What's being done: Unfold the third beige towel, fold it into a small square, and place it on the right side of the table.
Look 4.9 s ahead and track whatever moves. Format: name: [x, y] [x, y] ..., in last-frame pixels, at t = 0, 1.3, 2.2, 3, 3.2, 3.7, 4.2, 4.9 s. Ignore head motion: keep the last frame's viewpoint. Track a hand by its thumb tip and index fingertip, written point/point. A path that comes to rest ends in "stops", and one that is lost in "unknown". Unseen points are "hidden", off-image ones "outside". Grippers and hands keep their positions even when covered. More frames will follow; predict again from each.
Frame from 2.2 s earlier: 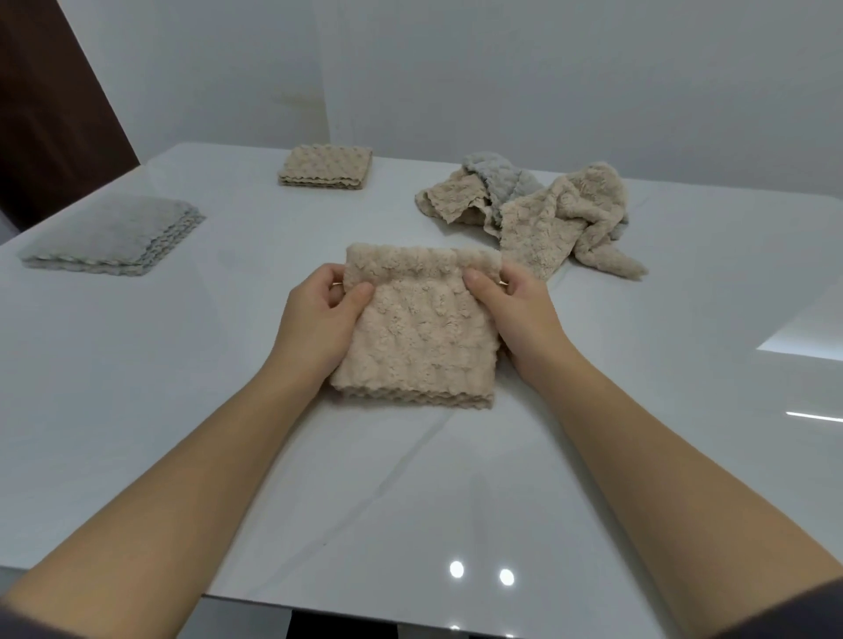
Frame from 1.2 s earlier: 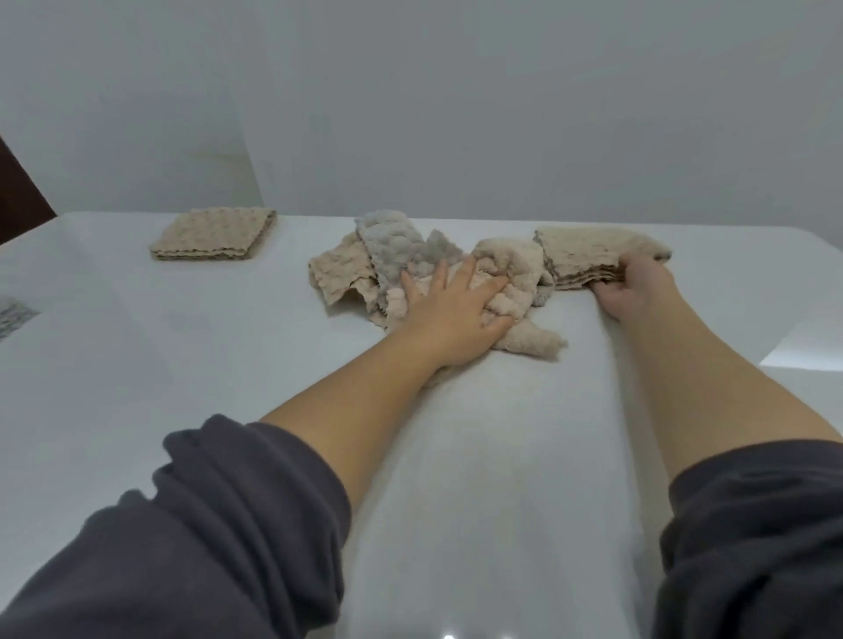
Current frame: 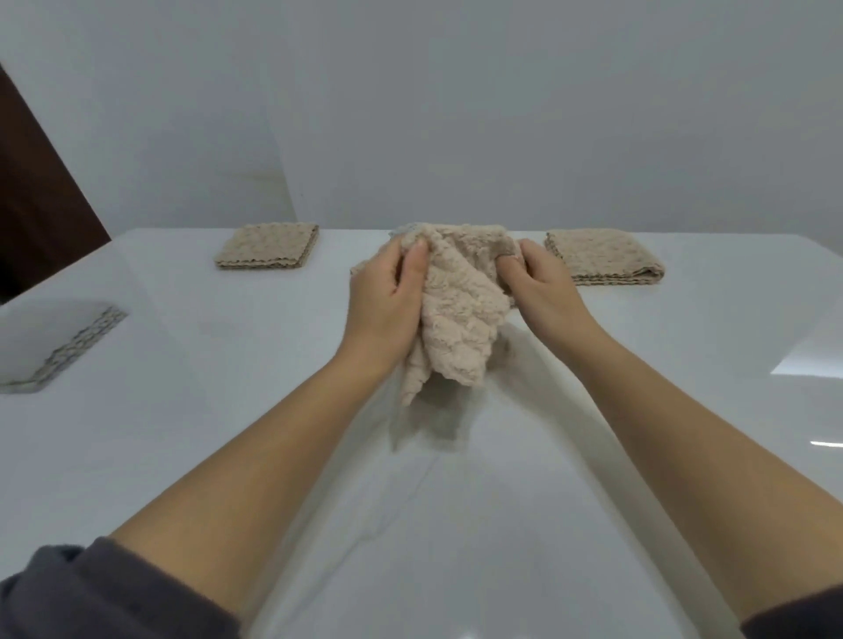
beige textured towel: [454, 300] [309, 501] [325, 485] [347, 461] [339, 466] [291, 509] [294, 496] [325, 446]
left hand: [422, 237]/[431, 266] [202, 366]/[198, 349] [283, 443]/[293, 442] [315, 402]/[308, 358] [285, 407]/[268, 359] [237, 599]/[258, 516] [175, 563]/[196, 552] [213, 379]/[204, 395]
right hand: [504, 261]/[509, 277] [399, 405]/[399, 355] [365, 443]/[376, 427] [381, 378]/[397, 359] [392, 382]/[420, 341] [353, 549]/[364, 492] [457, 537]/[416, 513] [468, 370]/[470, 393]

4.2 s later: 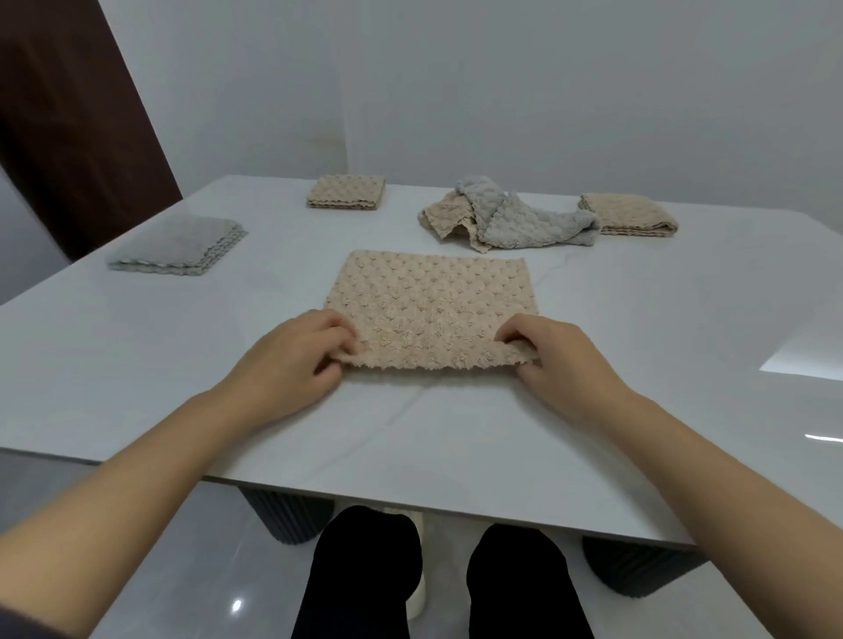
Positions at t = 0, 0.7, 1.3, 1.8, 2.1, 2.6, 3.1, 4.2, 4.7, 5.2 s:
beige textured towel: [432, 312] [434, 308] [431, 313] [430, 314] [431, 309] [433, 283] [447, 299] [439, 308] stops
left hand: [341, 363]/[355, 357] [348, 263]/[340, 274] [360, 273]/[350, 277] [357, 275]/[352, 256] [354, 260]/[342, 269] [336, 239]/[340, 252] [358, 247]/[369, 260] [425, 301]/[416, 268] [421, 305]/[415, 272] [419, 303]/[406, 268]
right hand: [526, 358]/[500, 342] [530, 269]/[530, 285] [506, 288]/[518, 290] [502, 290]/[503, 270] [506, 278]/[511, 256] [522, 245]/[528, 252] [527, 243]/[509, 253] [451, 298]/[452, 266] [444, 304]/[443, 272] [440, 306]/[439, 277]

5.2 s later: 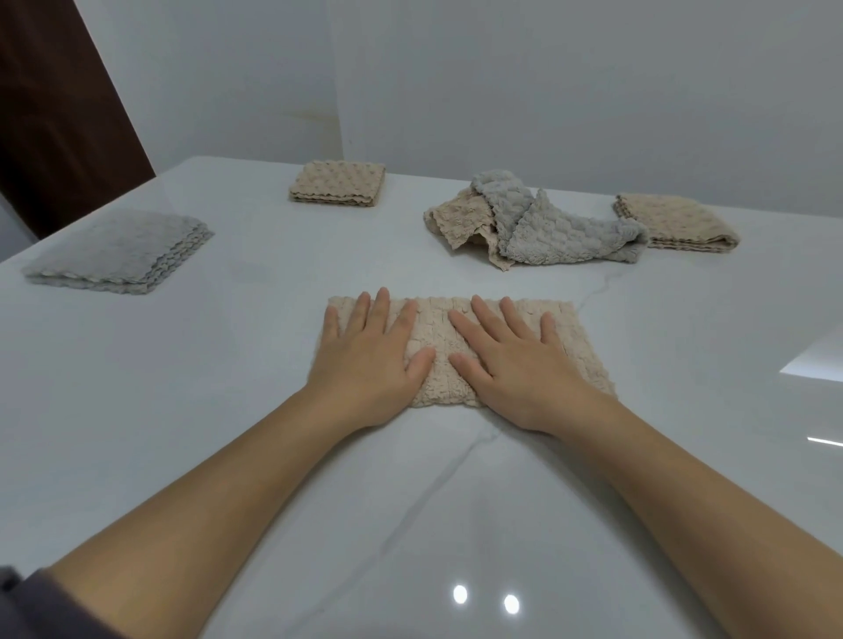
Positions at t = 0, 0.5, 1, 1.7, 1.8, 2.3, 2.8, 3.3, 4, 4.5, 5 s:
beige textured towel: [449, 352] [455, 352] [448, 352] [449, 353] [448, 353] [449, 352] [449, 349] [433, 366] [427, 434] [426, 371] [427, 369]
left hand: [426, 343]/[410, 293] [424, 342]/[408, 293] [424, 343]/[408, 294] [458, 284]/[444, 238] [474, 300]/[464, 255] [392, 309]/[384, 294] [418, 326]/[413, 287] [372, 350]/[349, 313] [415, 371]/[417, 316] [408, 283]/[399, 247] [409, 314]/[399, 273]
right hand: [454, 351]/[452, 306] [514, 341]/[512, 303] [520, 287]/[515, 259] [494, 322]/[501, 292] [496, 321]/[502, 290] [496, 322]/[502, 289] [468, 341]/[469, 299] [526, 342]/[538, 300] [459, 347]/[481, 308] [438, 283]/[438, 252] [453, 309]/[456, 272]

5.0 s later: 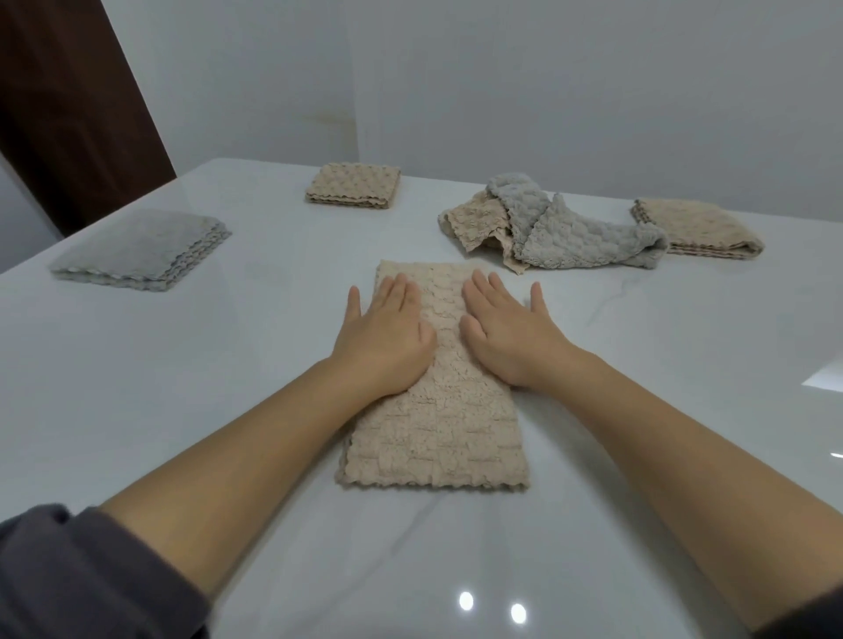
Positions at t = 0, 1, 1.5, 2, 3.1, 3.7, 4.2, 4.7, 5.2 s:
beige textured towel: [439, 372] [435, 385] [436, 406] [440, 418] [440, 351] [435, 383] [434, 365] [451, 321] [454, 355]
left hand: [422, 316]/[413, 275] [423, 488]/[418, 454] [400, 547]/[413, 449] [362, 478]/[414, 438] [459, 307]/[434, 295] [431, 301]/[425, 314] [410, 280]/[422, 284] [408, 299]/[406, 264] [438, 301]/[435, 294]
right hand: [467, 312]/[470, 275] [504, 468]/[478, 374] [482, 472]/[441, 418] [505, 493]/[461, 452] [479, 314]/[498, 339] [479, 347]/[488, 357] [497, 364]/[500, 375] [494, 323]/[484, 305] [487, 299]/[470, 295]

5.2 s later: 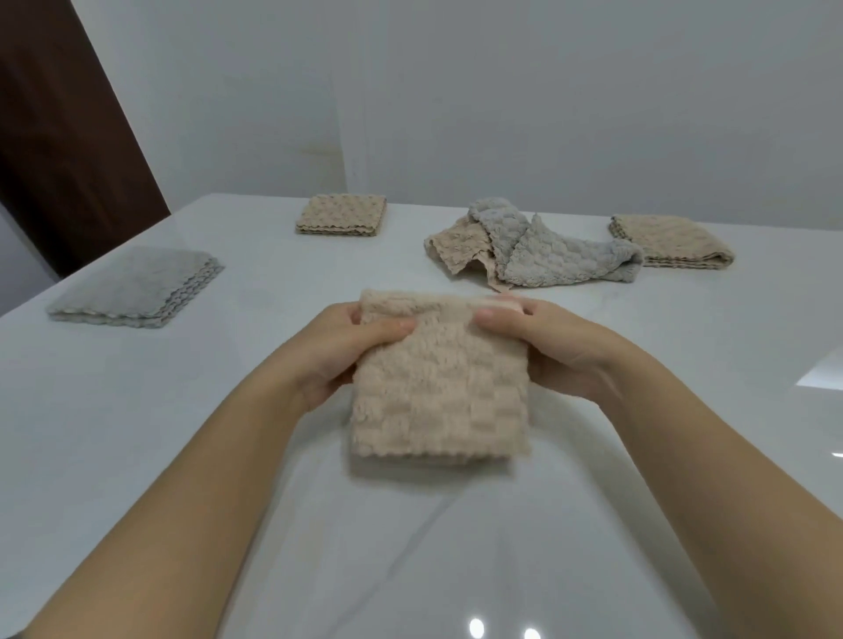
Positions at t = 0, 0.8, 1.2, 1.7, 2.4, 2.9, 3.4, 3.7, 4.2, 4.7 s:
beige textured towel: [441, 377] [457, 357] [501, 369] [505, 402] [508, 394] [509, 417] [501, 426] [488, 389] [456, 363] [459, 360]
left hand: [423, 326]/[421, 318] [434, 328]/[424, 305] [443, 330]/[436, 296] [442, 436]/[459, 431] [464, 347]/[475, 336] [477, 397]/[490, 382] [440, 391]/[499, 393] [421, 345]/[423, 357] [411, 295]/[416, 308] [410, 284]/[417, 317]
right hand: [469, 322]/[454, 318] [482, 315]/[462, 321] [510, 280]/[501, 271] [487, 310]/[489, 305] [467, 322]/[457, 331] [449, 338]/[447, 353] [452, 348]/[455, 362] [484, 310]/[488, 320] [503, 283]/[503, 291] [500, 303]/[500, 323]

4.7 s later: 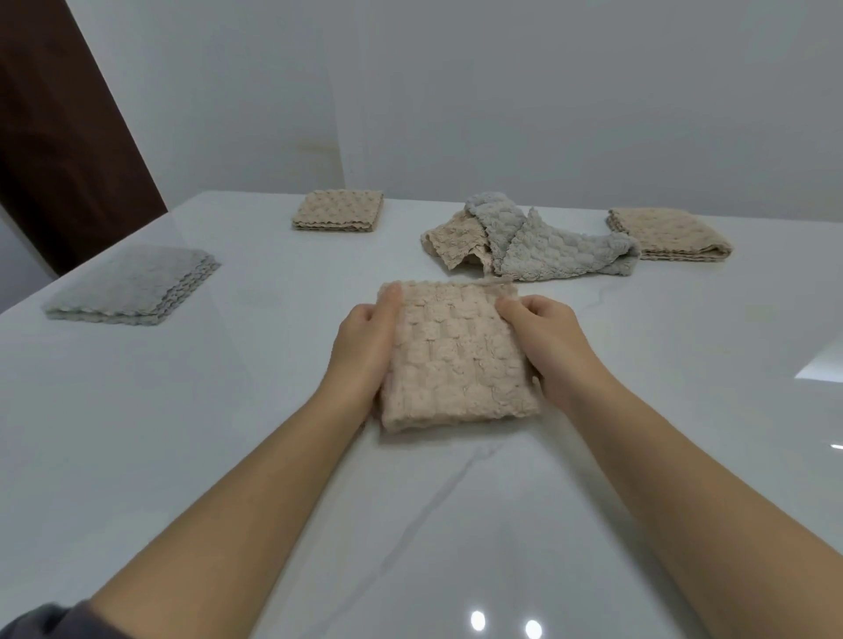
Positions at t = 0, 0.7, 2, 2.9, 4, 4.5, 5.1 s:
beige textured towel: [454, 354] [443, 358] [456, 404] [457, 405] [437, 383] [440, 392] [438, 422]
left hand: [405, 279]/[413, 312] [423, 335]/[423, 292] [442, 371]/[432, 326] [476, 482]/[433, 364] [425, 375]/[404, 329] [430, 384]/[404, 333] [408, 383]/[381, 325]
right hand: [496, 297]/[495, 317] [458, 323]/[462, 282] [469, 369]/[482, 325] [497, 362]/[491, 350] [450, 367]/[456, 322] [454, 374]/[458, 337] [438, 375]/[429, 329]

